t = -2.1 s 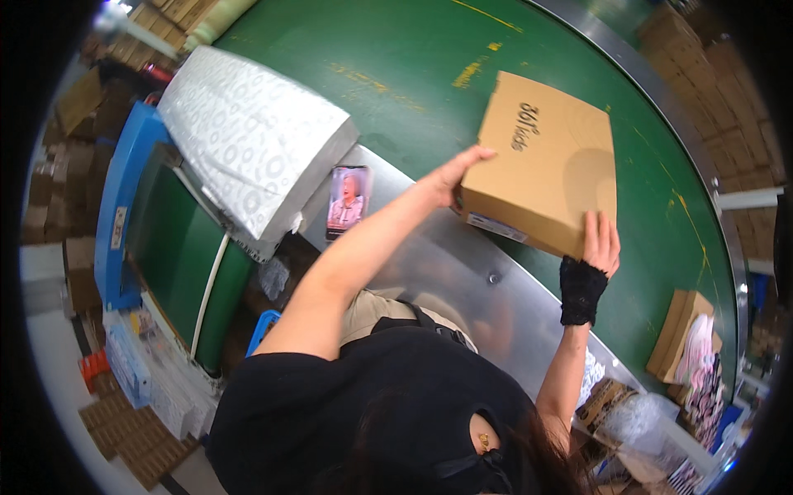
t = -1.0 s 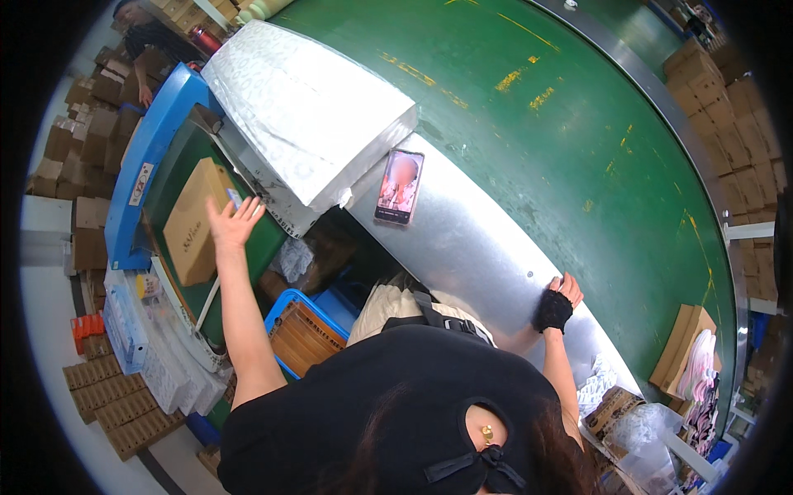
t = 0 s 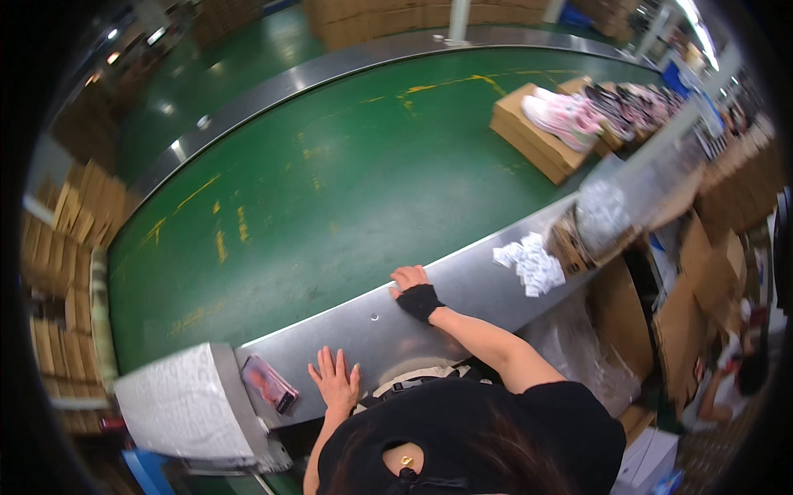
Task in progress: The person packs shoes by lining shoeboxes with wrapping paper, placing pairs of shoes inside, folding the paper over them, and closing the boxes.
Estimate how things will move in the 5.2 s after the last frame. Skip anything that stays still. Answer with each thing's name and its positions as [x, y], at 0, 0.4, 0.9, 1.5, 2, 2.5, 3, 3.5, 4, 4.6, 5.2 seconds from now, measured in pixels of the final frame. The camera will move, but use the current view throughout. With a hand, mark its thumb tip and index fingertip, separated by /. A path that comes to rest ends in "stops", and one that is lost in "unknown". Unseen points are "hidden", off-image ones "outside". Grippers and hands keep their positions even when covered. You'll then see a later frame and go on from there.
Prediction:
brown cardboard shoebox: [539, 134] [549, 143] [538, 141] [405, 214] [365, 222] [365, 222] [365, 222] [364, 218] [354, 228] [341, 228] [341, 228]
pink and white sneaker: [554, 121] [554, 121] [550, 132] [374, 239] [306, 253] [316, 266] [350, 376] [362, 370] stops
pink and white sneaker: [572, 110] [572, 110] [560, 113] [387, 213] [332, 227] [314, 237] [336, 345] [352, 331] [352, 331] [356, 329] [349, 329]
right hand: [398, 285]/[400, 273] [504, 173]/[507, 169] [501, 170]/[502, 172] [410, 251]/[409, 262] [387, 243]/[385, 216] [353, 244]/[382, 220] [397, 367]/[388, 349] [386, 276]/[372, 245] [489, 240]/[486, 239] [517, 255]/[518, 250] [514, 241]/[510, 236]

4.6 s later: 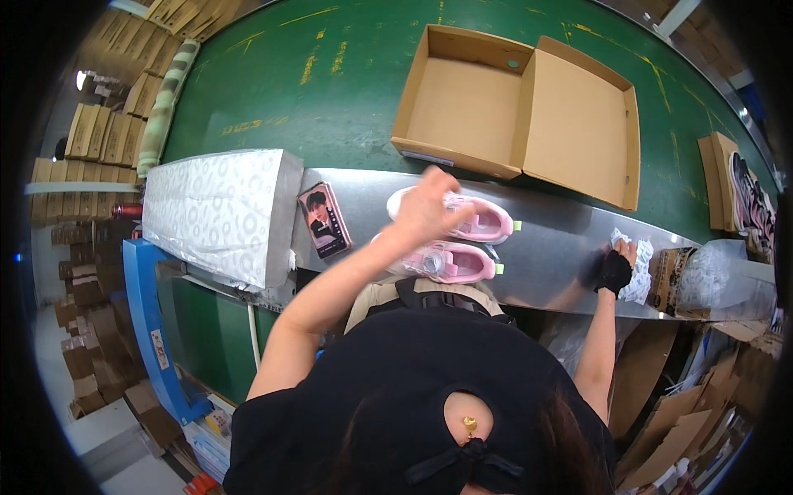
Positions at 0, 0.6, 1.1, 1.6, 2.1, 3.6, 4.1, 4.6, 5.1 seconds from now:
brown cardboard shoebox: [489, 109] [489, 109] [489, 109] [468, 108] [462, 105] [414, 80] stops
pink and white sneaker: [446, 262] [446, 262] [446, 262] [446, 262] [446, 262] [433, 256] [481, 61] hidden hidden
small white desiccant packet: hidden [623, 237] [416, 137] [416, 137] [416, 137] hidden hidden hidden hidden
patterned white wrapping paper sheet: hidden hidden hidden [218, 213] [198, 217] [539, 98] [519, 86] [470, 61] [460, 80]
left hand: [472, 200]/[450, 187] [416, 184]/[416, 188] [434, 219]/[430, 202] [245, 216]/[233, 213] [151, 215]/[156, 218] [399, 130]/[392, 145] [350, 123]/[349, 124] [414, 91]/[417, 84] [427, 157]/[423, 117]
right hand: [619, 244]/[620, 239] [636, 231]/[633, 223] [485, 145]/[493, 115] [453, 175]/[440, 162] [446, 172]/[433, 160] [495, 271]/[498, 257] [510, 117]/[515, 125] [458, 131]/[464, 112] [543, 205]/[547, 197]

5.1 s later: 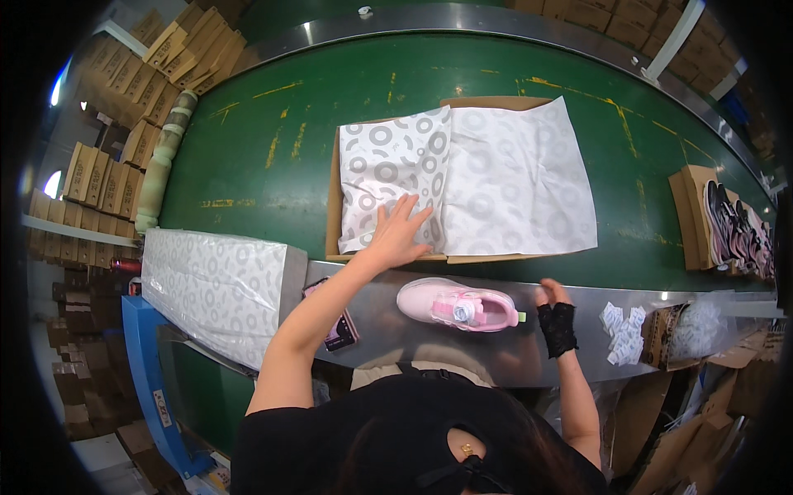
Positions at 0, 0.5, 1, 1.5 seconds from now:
brown cardboard shoebox: [421, 186] [421, 186] [421, 186] [435, 172]
pink and white sneaker: [457, 306] [430, 255] [411, 178] hidden
patterned white wrapping paper sheet: [461, 181] [444, 183] [444, 183] hidden
left hand: [428, 253]/[423, 212] [415, 298]/[411, 265] [408, 179]/[416, 187] [349, 193]/[363, 193]
right hand: [538, 293]/[543, 285] [486, 257]/[466, 246] [464, 296]/[461, 279] [495, 243]/[499, 217]

